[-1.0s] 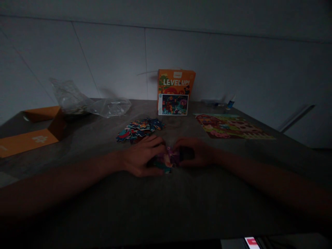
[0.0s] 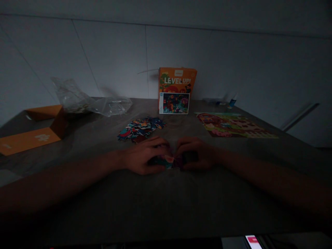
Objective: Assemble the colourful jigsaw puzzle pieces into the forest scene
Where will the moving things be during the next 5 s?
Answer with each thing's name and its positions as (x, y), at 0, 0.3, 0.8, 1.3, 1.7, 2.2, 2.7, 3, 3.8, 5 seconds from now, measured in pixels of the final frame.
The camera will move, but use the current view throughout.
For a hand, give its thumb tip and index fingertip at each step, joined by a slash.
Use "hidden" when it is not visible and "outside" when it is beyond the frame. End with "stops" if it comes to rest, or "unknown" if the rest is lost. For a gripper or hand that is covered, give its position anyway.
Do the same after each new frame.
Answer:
left hand: (164, 169)/(173, 160) (164, 169)/(173, 161) (164, 169)/(172, 157) (164, 169)/(171, 159) (148, 128)/(151, 122) (153, 133)/(153, 129) (155, 134)/(155, 119) (153, 132)/(158, 126) (152, 132)/(149, 122) (151, 134)/(150, 123)
right hand: (183, 171)/(176, 160) (182, 171)/(176, 160) (181, 172)/(175, 159) (182, 171)/(176, 158) (171, 126)/(173, 127) (162, 132)/(162, 130) (164, 131)/(162, 128) (163, 133)/(159, 126) (167, 129)/(165, 126) (165, 125)/(163, 122)

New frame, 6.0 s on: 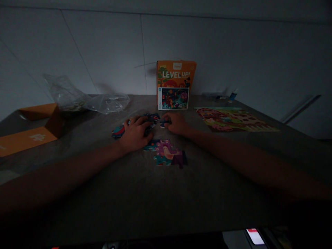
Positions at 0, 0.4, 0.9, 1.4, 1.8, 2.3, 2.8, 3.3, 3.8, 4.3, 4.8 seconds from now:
navy and orange puzzle piece: hidden hidden hidden hidden hidden (153, 127) (156, 124) (158, 124) (169, 121) hidden hidden
orange puzzle piece: hidden hidden hidden hidden hidden hidden hidden hidden (154, 128) (155, 127) (169, 121)
left hand: (151, 133)/(152, 125) (153, 135)/(160, 123) (153, 134)/(158, 122) (148, 128)/(143, 118) (149, 129)/(150, 115) (150, 131)/(153, 115) (146, 130)/(151, 120) (146, 129)/(150, 125) (150, 125)/(149, 127) (150, 126)/(149, 127) (148, 130)/(149, 125)
right hand: (165, 125)/(162, 119) (164, 118)/(161, 109) (166, 116)/(161, 109) (170, 121)/(165, 116) (156, 129)/(151, 120) (155, 129)/(149, 126) (159, 123)/(153, 124) (159, 124)/(155, 120) (170, 115)/(167, 118) (158, 122)/(157, 122) (172, 115)/(171, 119)

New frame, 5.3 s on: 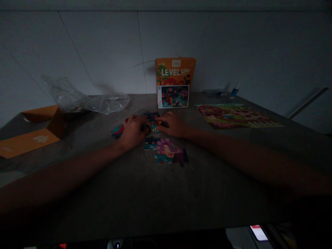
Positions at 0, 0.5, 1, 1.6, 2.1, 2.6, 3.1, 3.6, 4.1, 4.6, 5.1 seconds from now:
teal and yellow puzzle piece: (156, 126) (157, 122) (166, 124) hidden hidden hidden hidden hidden hidden hidden hidden
dark puzzle piece with pale blue branches: hidden hidden (151, 120) (166, 123) hidden hidden hidden hidden hidden hidden hidden
light blue patterned puzzle piece: hidden hidden hidden hidden (150, 123) (154, 123) (165, 121) hidden hidden hidden hidden
navy puzzle piece: hidden hidden hidden hidden hidden hidden hidden (151, 124) (155, 122) (166, 120) hidden
left hand: (147, 129)/(150, 127) (152, 129)/(153, 120) (147, 125)/(149, 120) (140, 125)/(141, 117) (148, 127)/(147, 117) (151, 128)/(153, 113) (148, 128)/(144, 118) (148, 127)/(149, 123) (151, 124)/(148, 124) (147, 120)/(149, 122) (149, 121)/(150, 122)
right hand: (157, 128)/(155, 119) (158, 120)/(158, 117) (167, 118)/(168, 116) (170, 117)/(168, 116) (158, 123)/(155, 119) (158, 123)/(159, 124) (169, 117)/(169, 118) (157, 126)/(155, 122) (158, 120)/(159, 122) (171, 115)/(172, 117) (157, 124)/(159, 125)

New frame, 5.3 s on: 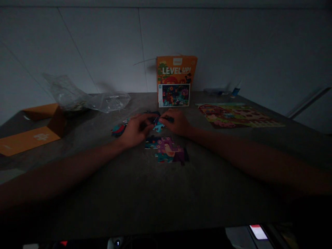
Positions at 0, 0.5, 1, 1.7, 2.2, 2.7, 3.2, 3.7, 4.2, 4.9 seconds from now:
turquoise puzzle piece: (159, 127) (159, 126) (158, 124) (159, 122) (166, 120) hidden hidden hidden hidden hidden
dark green patterned puzzle piece: hidden hidden hidden hidden hidden hidden (129, 122) (135, 118) (168, 117) hidden
left hand: (153, 125)/(156, 117) (153, 126)/(156, 118) (153, 123)/(153, 118) (151, 121)/(151, 122) (139, 118)/(143, 116) (135, 119)/(134, 112) (132, 129)/(139, 123) (140, 125)/(147, 114) (134, 116)/(141, 113) (137, 122)/(140, 120)
right hand: (158, 120)/(159, 122) (159, 117)/(158, 122) (159, 121)/(159, 120) (161, 117)/(163, 122) (170, 113)/(170, 111) (161, 123)/(159, 121) (164, 121)/(163, 120) (161, 121)/(155, 113) (170, 112)/(164, 109) (161, 123)/(155, 117)

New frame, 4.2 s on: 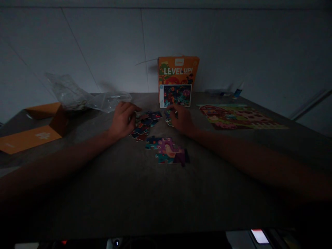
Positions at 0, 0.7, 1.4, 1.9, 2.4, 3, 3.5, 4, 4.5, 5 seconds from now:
blue puzzle piece with orange patch: hidden (154, 116) (167, 114) (167, 119) hidden hidden hidden hidden hidden hidden
left hand: (135, 116)/(142, 113) (138, 122)/(141, 120) (132, 121)/(139, 116) (122, 111)/(125, 110) (135, 121)/(135, 117) (130, 123)/(135, 111) (135, 122)/(139, 116) (143, 130)/(151, 124) stops
right hand: (171, 112)/(165, 110) (162, 123)/(156, 117) (171, 110)/(167, 111) (173, 114)/(170, 114) (171, 114)/(168, 114) (171, 114)/(167, 115) (169, 116)/(165, 116) (165, 121)/(164, 116) (168, 123)/(161, 116) (160, 114)/(158, 107)

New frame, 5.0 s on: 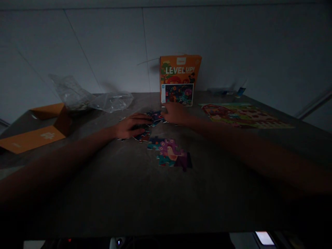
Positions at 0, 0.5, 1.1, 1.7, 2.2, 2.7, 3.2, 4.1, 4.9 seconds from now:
purple puzzle piece with eyes: (157, 116) (153, 116) (156, 115) (147, 118) (138, 115) (177, 142) (175, 137) (178, 143) (179, 145)
left hand: (145, 131)/(154, 125) (145, 131)/(152, 126) (144, 130)/(151, 125) (144, 122)/(142, 120) (135, 113)/(133, 116) (169, 150)/(172, 141) (166, 156)/(168, 149) (165, 156)/(166, 149) (163, 155)/(173, 154)
right hand: (162, 114)/(160, 108) (154, 121)/(155, 116) (157, 116)/(154, 110) (150, 113)/(149, 113) (156, 114)/(157, 112) (178, 135)/(179, 140) (179, 130)/(180, 137) (178, 134)/(190, 140) (177, 138)/(186, 143)

